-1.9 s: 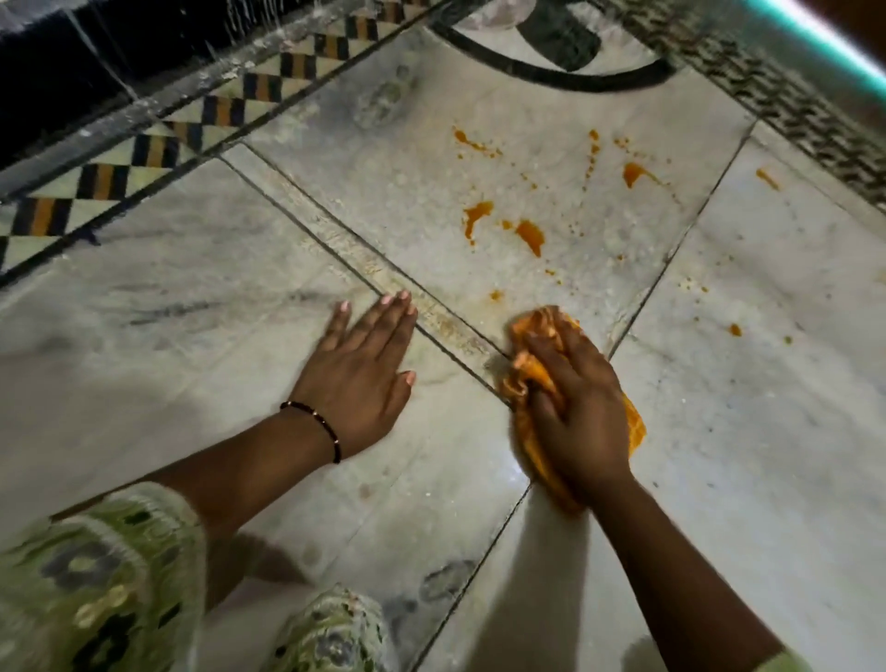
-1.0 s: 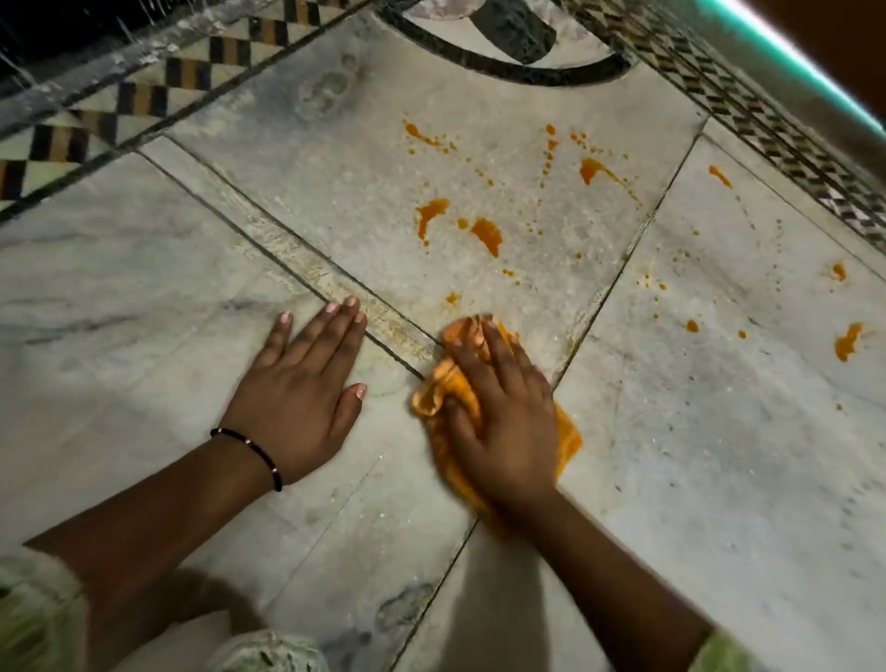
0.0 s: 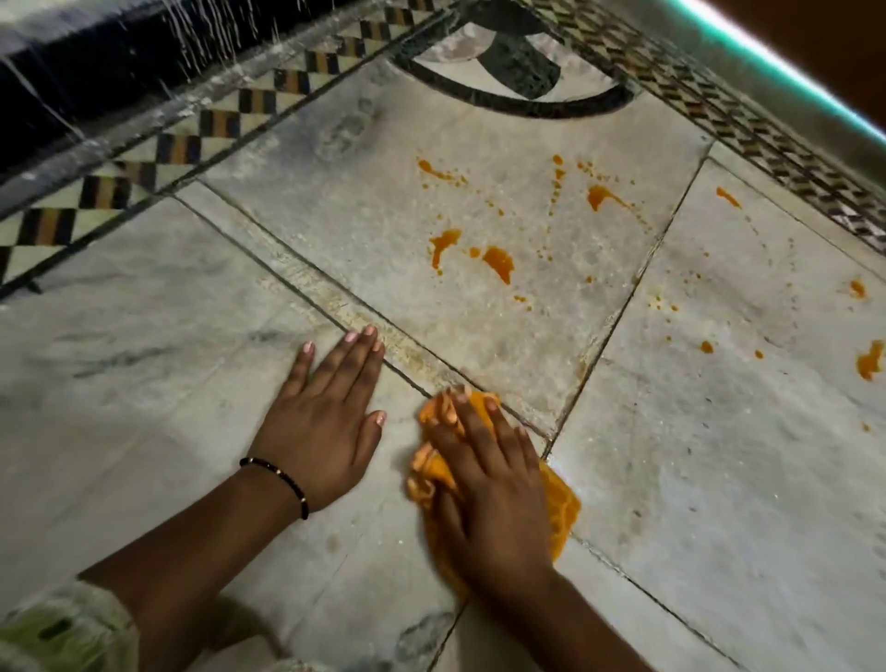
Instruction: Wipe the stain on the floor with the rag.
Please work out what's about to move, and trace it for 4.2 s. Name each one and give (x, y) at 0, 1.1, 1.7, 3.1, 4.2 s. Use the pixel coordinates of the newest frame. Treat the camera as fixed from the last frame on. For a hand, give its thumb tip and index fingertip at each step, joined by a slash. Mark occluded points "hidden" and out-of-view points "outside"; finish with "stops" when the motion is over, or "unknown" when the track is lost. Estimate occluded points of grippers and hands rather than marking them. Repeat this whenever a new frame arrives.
orange rag: (487, 488) (619, 550) (650, 483) (792, 477) outside
left hand: (376, 408)/(372, 345) (396, 406)/(373, 343) (475, 431)/(458, 359) (738, 487)/(697, 421) outside
right hand: (432, 486)/(428, 416) (581, 540)/(577, 472) (613, 458)/(616, 396) (766, 468)/(761, 407) outside

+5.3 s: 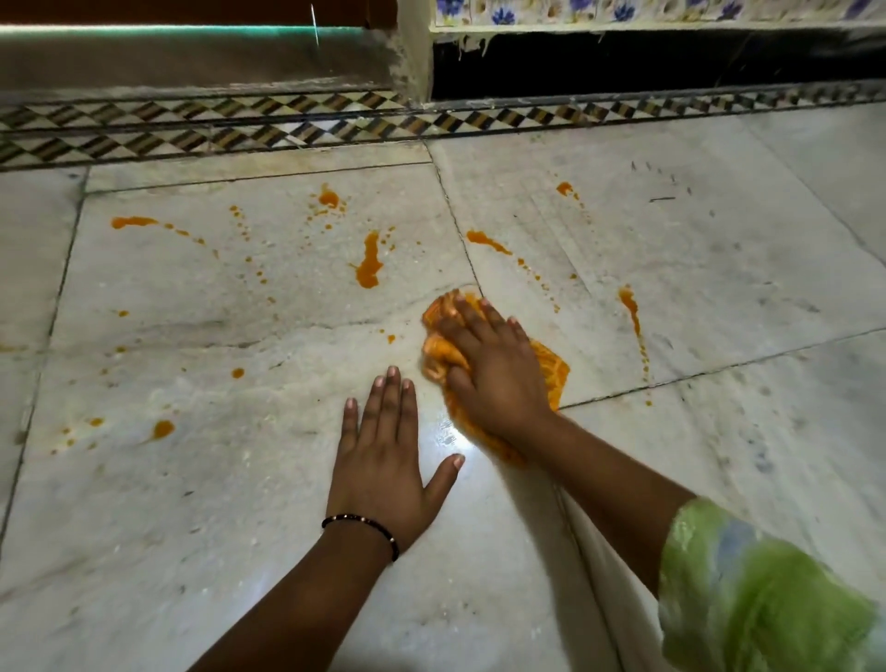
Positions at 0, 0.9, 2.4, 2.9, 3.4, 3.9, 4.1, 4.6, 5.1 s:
orange rag: (489, 371) (656, 417) (568, 357) (555, 356) (503, 364) (430, 360) (503, 360) (490, 400) (467, 435)
left hand: (456, 446)/(402, 385) (519, 421)/(483, 359) (520, 428)/(479, 358) (520, 427)/(475, 355) (483, 429)/(411, 352) (389, 444)/(321, 373) (390, 442)/(322, 372) (389, 443)/(321, 372) (384, 447)/(317, 375)
right hand: (451, 365)/(440, 314) (627, 387)/(618, 345) (544, 352)/(520, 323) (534, 352)/(505, 324) (479, 372)/(447, 337) (396, 372)/(372, 333) (475, 359)/(450, 321) (463, 405)/(434, 367) (442, 439)/(413, 395)

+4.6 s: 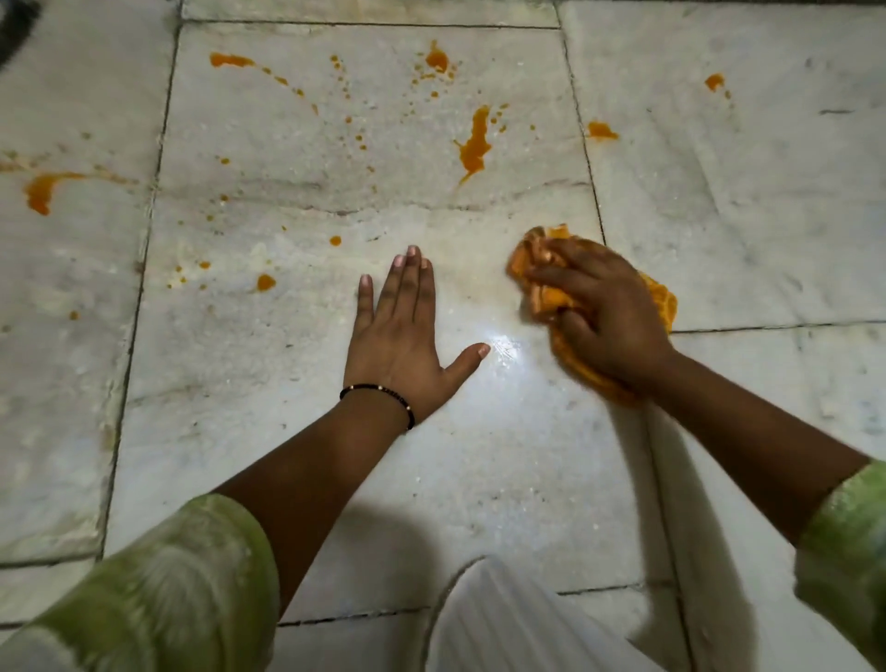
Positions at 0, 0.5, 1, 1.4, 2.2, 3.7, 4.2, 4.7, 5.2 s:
orange rag: (591, 310) (564, 340) (463, 381) (353, 340) (495, 307) (768, 189) (700, 92) (716, 135) (710, 137)
left hand: (484, 334)/(421, 252) (477, 337)/(417, 254) (365, 406)/(321, 331) (267, 404)/(175, 331) (292, 437)/(220, 347) (602, 212)/(561, 145) (596, 217)/(554, 152) (599, 215)/(557, 148) (600, 211)/(556, 146)
right hand: (561, 310)/(533, 267) (537, 341)/(510, 292) (440, 390)/(398, 330) (320, 369)/(278, 316) (459, 308)/(433, 251) (748, 149)/(783, 109) (712, 57)/(707, 31) (682, 138)/(696, 88) (682, 145)/(679, 103)

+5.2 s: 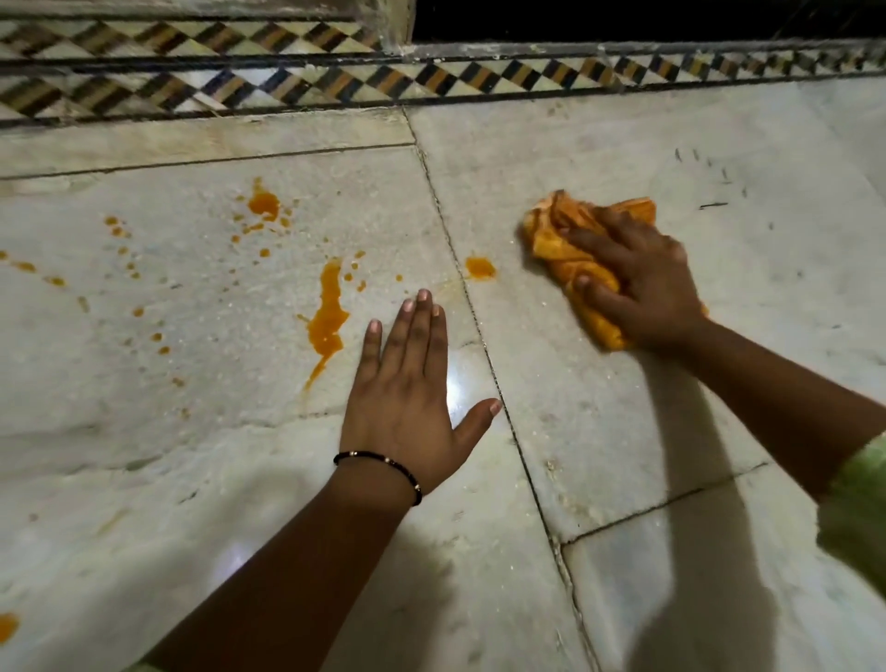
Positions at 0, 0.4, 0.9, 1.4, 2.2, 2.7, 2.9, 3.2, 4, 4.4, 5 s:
orange rag: (602, 266) (487, 246) (492, 215) (498, 181) (467, 347) (388, 317) (452, 272) (375, 369) (516, 308) (424, 341) (329, 265)
left hand: (495, 389)/(430, 302) (499, 388)/(415, 295) (497, 388)/(420, 299) (496, 386)/(419, 293) (331, 480)/(226, 388) (329, 474)/(223, 388) (331, 476)/(220, 384) (333, 476)/(223, 386) (331, 478)/(218, 385) (317, 478)/(222, 379) (277, 454)/(185, 375)
right hand: (574, 277)/(562, 226) (442, 262)/(430, 207) (432, 206)/(449, 157) (450, 164)/(470, 130) (420, 370)/(393, 311) (347, 347)/(309, 296) (420, 276)/(394, 221) (343, 413)/(296, 367) (473, 310)/(466, 260) (381, 374)/(355, 326) (288, 289)/(256, 244)

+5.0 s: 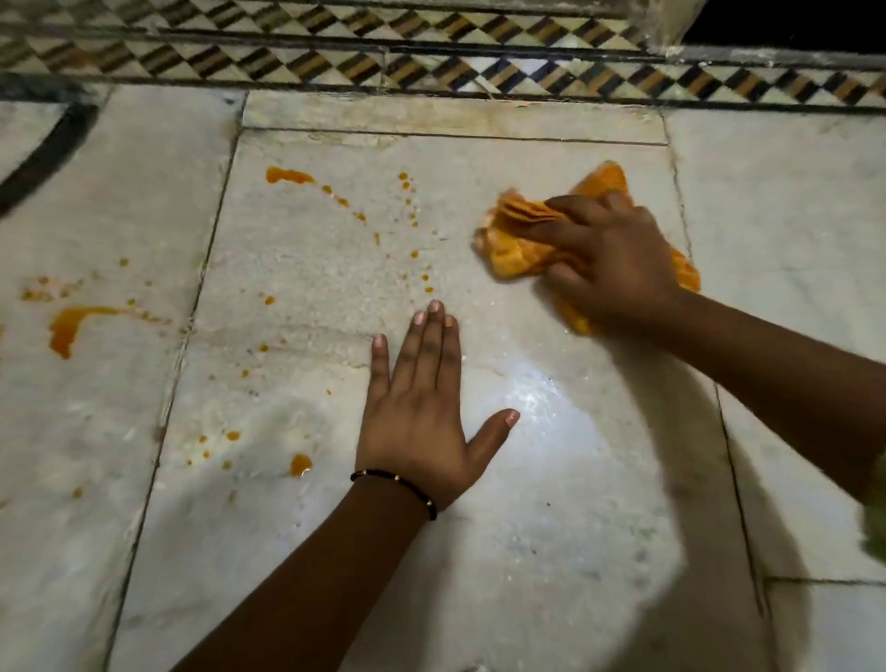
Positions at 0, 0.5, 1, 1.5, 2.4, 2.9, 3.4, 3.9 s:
orange rag: (584, 247) (515, 232) (507, 234) (477, 217) (625, 418) (504, 477) (434, 461) (397, 517)
left hand: (509, 401)/(445, 314) (512, 400)/(441, 314) (513, 401)/(437, 311) (512, 403)/(405, 304) (222, 671)/(253, 468) (290, 599)/(233, 457) (287, 594)/(233, 458) (283, 596)/(229, 457)
right hand: (544, 261)/(519, 216) (466, 254)/(452, 210) (453, 242)/(444, 202) (430, 219)/(430, 171) (568, 415)/(544, 348) (463, 476)/(463, 402) (399, 470)/(400, 397) (371, 537)/(360, 468)

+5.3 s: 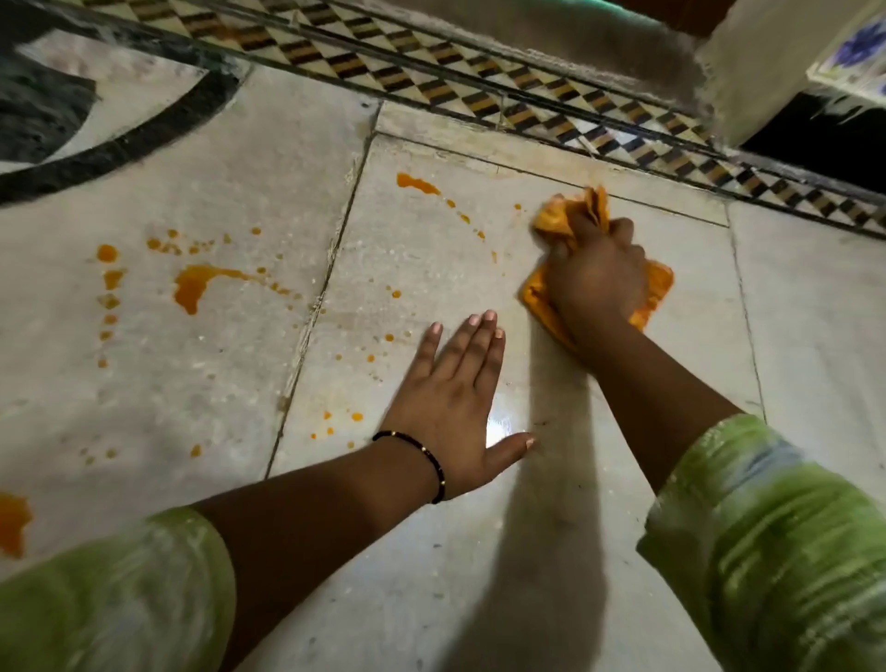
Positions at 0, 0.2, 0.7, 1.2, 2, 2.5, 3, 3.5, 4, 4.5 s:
orange rag: (591, 270) (535, 281) (499, 237) (488, 231) (466, 189) (599, 432) (497, 447) (447, 432) (483, 369) (470, 335)
left hand: (536, 424)/(498, 317) (536, 421)/(494, 319) (533, 422)/(495, 319) (532, 422)/(494, 321) (531, 425)/(495, 321) (433, 467)/(405, 336) (300, 653)/(242, 512) (292, 654)/(251, 516) (340, 656)/(326, 499) (339, 659)/(323, 498)
right hand: (564, 239)/(580, 207) (505, 274)/(490, 237) (480, 233)/(453, 198) (473, 223)/(440, 190) (437, 186)/(400, 156) (556, 436)/(549, 367) (457, 451)/(427, 402) (410, 429)/(376, 384) (454, 370)/(421, 325) (436, 322)/(409, 282)

